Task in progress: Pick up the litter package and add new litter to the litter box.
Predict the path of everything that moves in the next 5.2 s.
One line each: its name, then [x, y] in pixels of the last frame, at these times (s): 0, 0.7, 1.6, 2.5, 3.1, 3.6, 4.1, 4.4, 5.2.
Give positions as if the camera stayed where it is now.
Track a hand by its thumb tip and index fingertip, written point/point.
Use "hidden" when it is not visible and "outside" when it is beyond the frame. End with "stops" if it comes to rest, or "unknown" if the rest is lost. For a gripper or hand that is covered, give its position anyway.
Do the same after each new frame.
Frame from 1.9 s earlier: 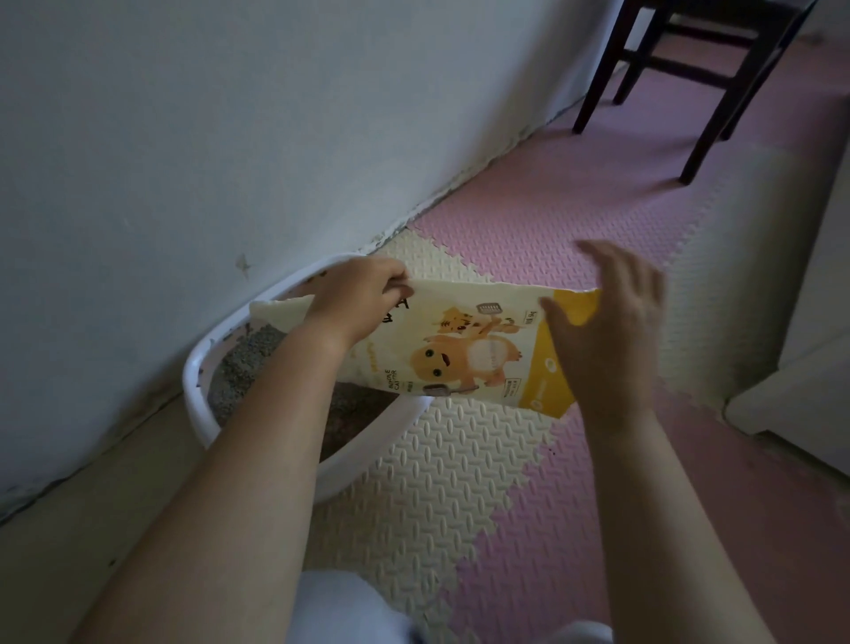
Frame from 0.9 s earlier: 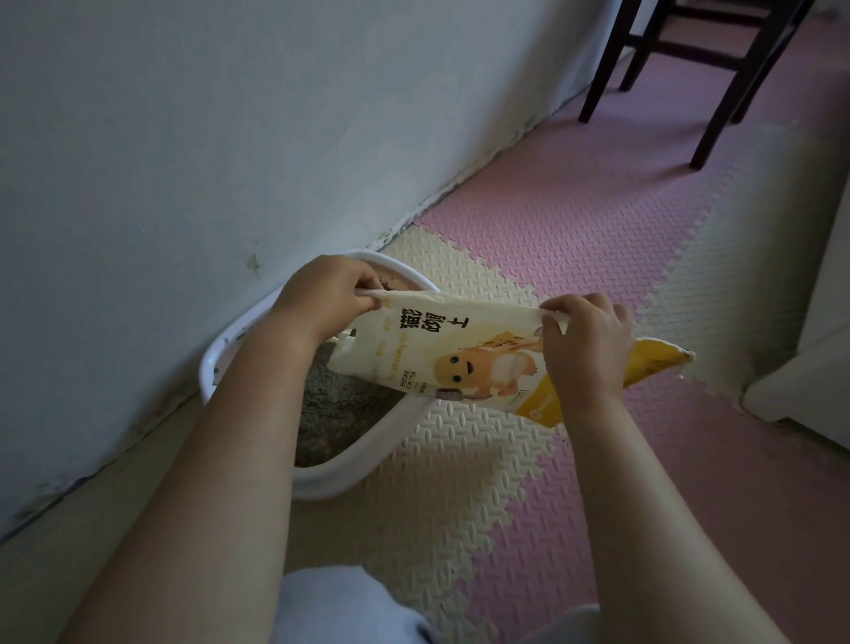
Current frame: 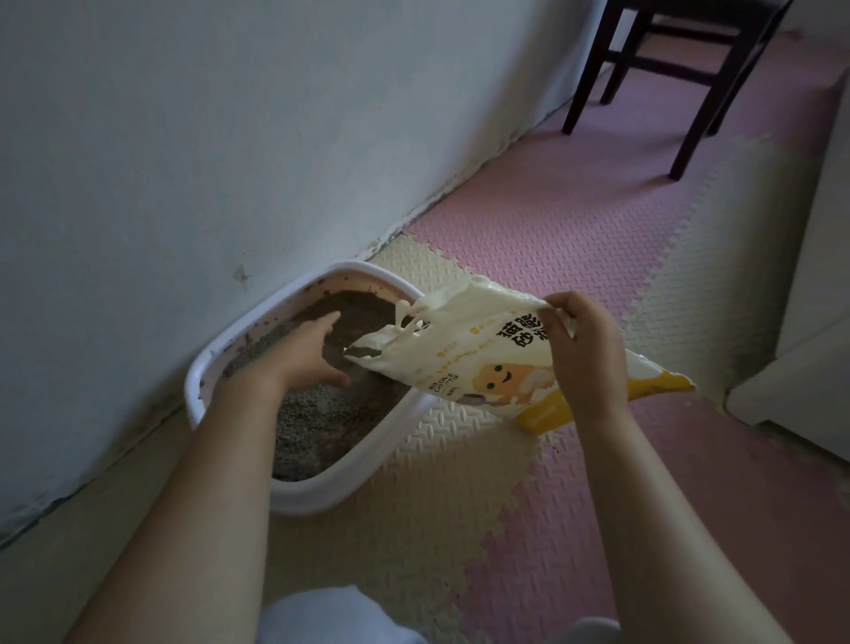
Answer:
cream and yellow cat litter bag: [498, 359] [533, 342] [576, 299] hidden hidden hidden hidden outside outside
left hand: [351, 387]/[338, 310] [414, 324]/[417, 314] [483, 251]/[476, 265] unknown
right hand: [543, 308]/[538, 307] [626, 302]/[617, 303] [679, 277]/[673, 292] unknown

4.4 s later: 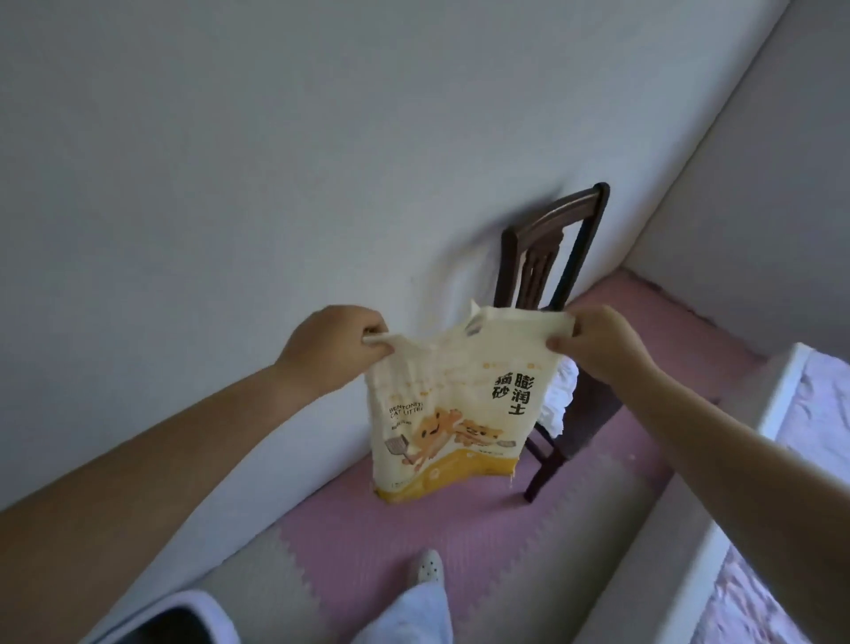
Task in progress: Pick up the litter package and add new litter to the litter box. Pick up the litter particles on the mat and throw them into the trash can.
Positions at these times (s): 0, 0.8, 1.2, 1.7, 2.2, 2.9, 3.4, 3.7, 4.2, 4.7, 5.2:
cream and yellow cat litter bag: [456, 401] [448, 358] [449, 383] [436, 404] [431, 410] [427, 378] [427, 378] hidden hidden hidden hidden
left hand: [390, 342]/[378, 347] [405, 379]/[406, 381] [409, 401]/[410, 402] [410, 425]/[409, 424] [410, 432]/[410, 427] [404, 339]/[376, 331] [344, 271]/[231, 241] unknown
right hand: [552, 341]/[564, 347] [493, 331]/[488, 334] [483, 353]/[478, 356] [475, 381]/[470, 385] [468, 384]/[462, 386] [436, 317]/[424, 312] [344, 247]/[284, 204] unknown

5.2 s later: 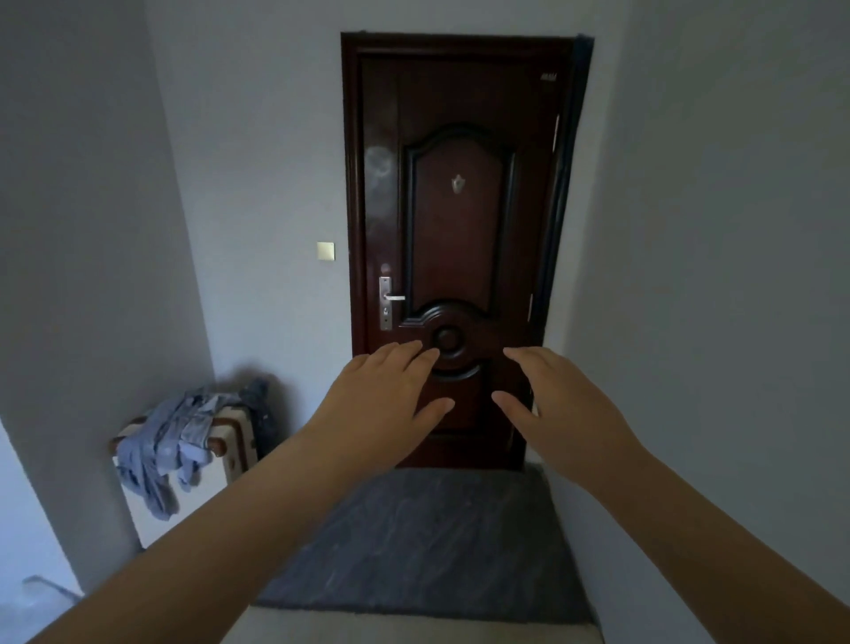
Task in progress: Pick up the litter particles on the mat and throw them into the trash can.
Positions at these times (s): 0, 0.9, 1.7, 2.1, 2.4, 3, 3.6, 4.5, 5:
left hand: [456, 392]/[442, 333] [485, 275]/[485, 252] [529, 275]/[550, 258] [543, 309]/[568, 287] [568, 318]/[593, 300] [592, 439]/[612, 434] [541, 621]/[559, 614] outside outside
right hand: [493, 386]/[504, 339] [503, 276]/[514, 259] [543, 287]/[572, 275] [553, 320]/[590, 307] [577, 327]/[614, 314] [614, 448]/[648, 456] outside outside outside

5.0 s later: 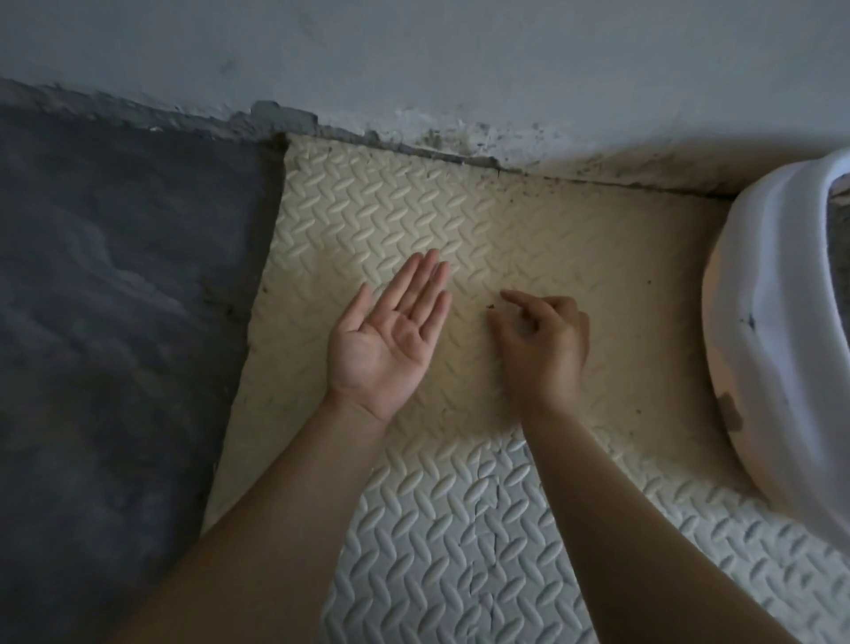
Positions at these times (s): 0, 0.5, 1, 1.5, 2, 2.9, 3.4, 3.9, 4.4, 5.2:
small gray litter particles: [490, 307] [490, 304] [445, 325] [418, 355] [394, 382] [399, 371] [397, 375] [395, 379] [393, 384] [398, 375]
left hand: [379, 285]/[430, 269] [383, 288]/[452, 291] [378, 304]/[450, 305] [386, 325]/[442, 313] [417, 324]/[451, 314] [389, 306]/[452, 307] [400, 326]/[435, 302] [400, 327]/[434, 311] [399, 327]/[426, 310] [398, 323]/[428, 305]
right hand: [494, 307]/[506, 290] [494, 302]/[495, 301] [439, 330]/[438, 331] [399, 371]/[399, 360] [443, 362]/[445, 349] [497, 299]/[497, 300] [396, 371]/[398, 373] [393, 375]/[396, 383] [452, 340]/[458, 333] [511, 291]/[509, 291]

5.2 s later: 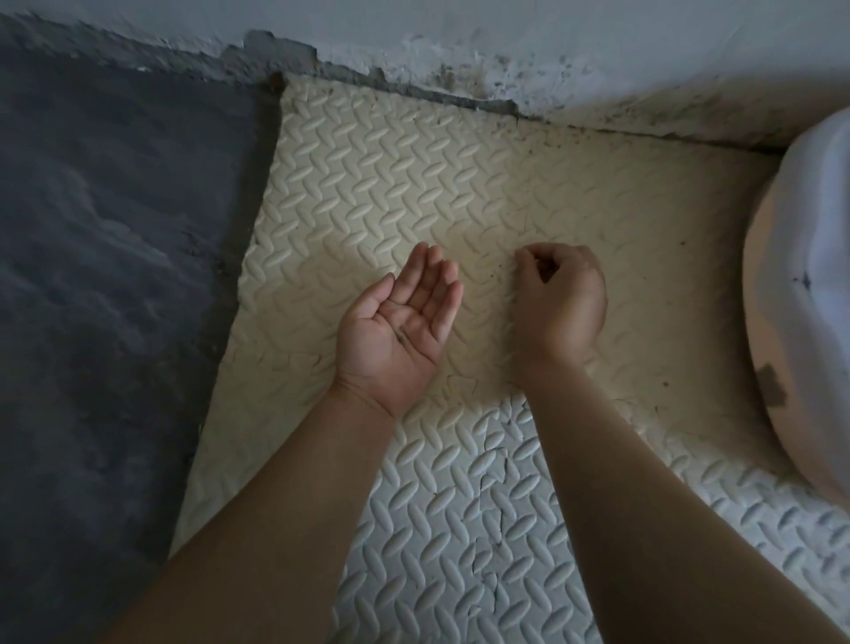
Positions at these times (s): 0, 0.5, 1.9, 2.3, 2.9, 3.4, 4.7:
small gray litter particles: [400, 336] hidden hidden [378, 377] [381, 388] [390, 394] [441, 428]
left hand: [401, 279]/[435, 257] [406, 288]/[453, 262] unknown
right hand: [528, 249]/[525, 249] [404, 338]/[397, 317] [399, 359]/[405, 346] [558, 388]/[558, 380] [449, 405]/[455, 394] [460, 392]/[466, 398] [511, 441]/[505, 437]

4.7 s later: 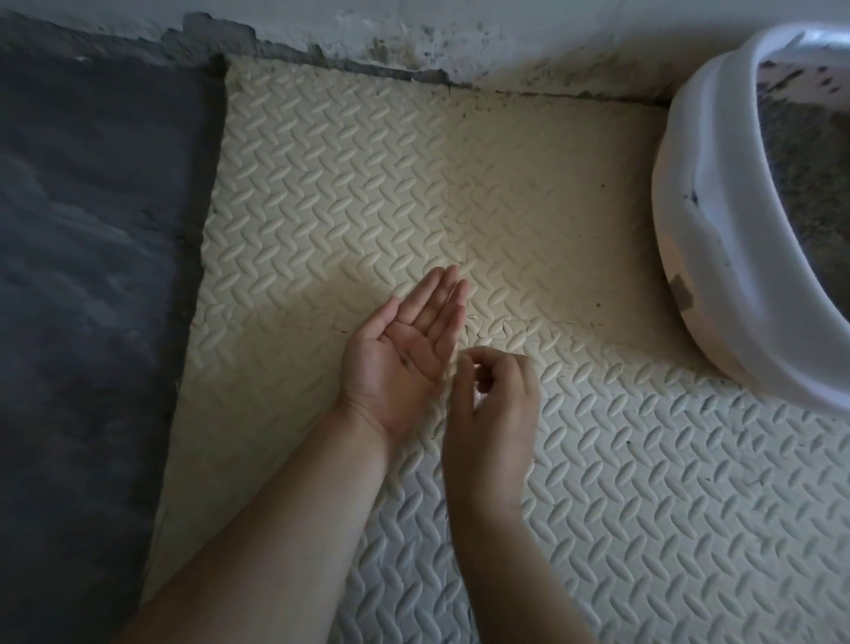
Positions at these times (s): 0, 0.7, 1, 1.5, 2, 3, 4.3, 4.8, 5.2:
small gray litter particles: [405, 360] [395, 349] [334, 340] [325, 342] [358, 347] [349, 350] [398, 361] [429, 382] [444, 395]
left hand: [409, 302]/[454, 279] [395, 290]/[444, 268] [334, 284]/[376, 259] [323, 291]/[368, 270] [352, 288]/[399, 262] [351, 293]/[395, 271] [404, 304]/[450, 281] [439, 323]/[488, 312] [461, 340]/[514, 333]
right hand: [465, 355]/[461, 354] [403, 343]/[408, 342] [457, 343]/[460, 324] [405, 329]/[411, 323] [374, 330]/[382, 334] [491, 359]/[498, 346] [415, 347]/[406, 331] [534, 462]/[544, 451] [532, 473]/[537, 464]

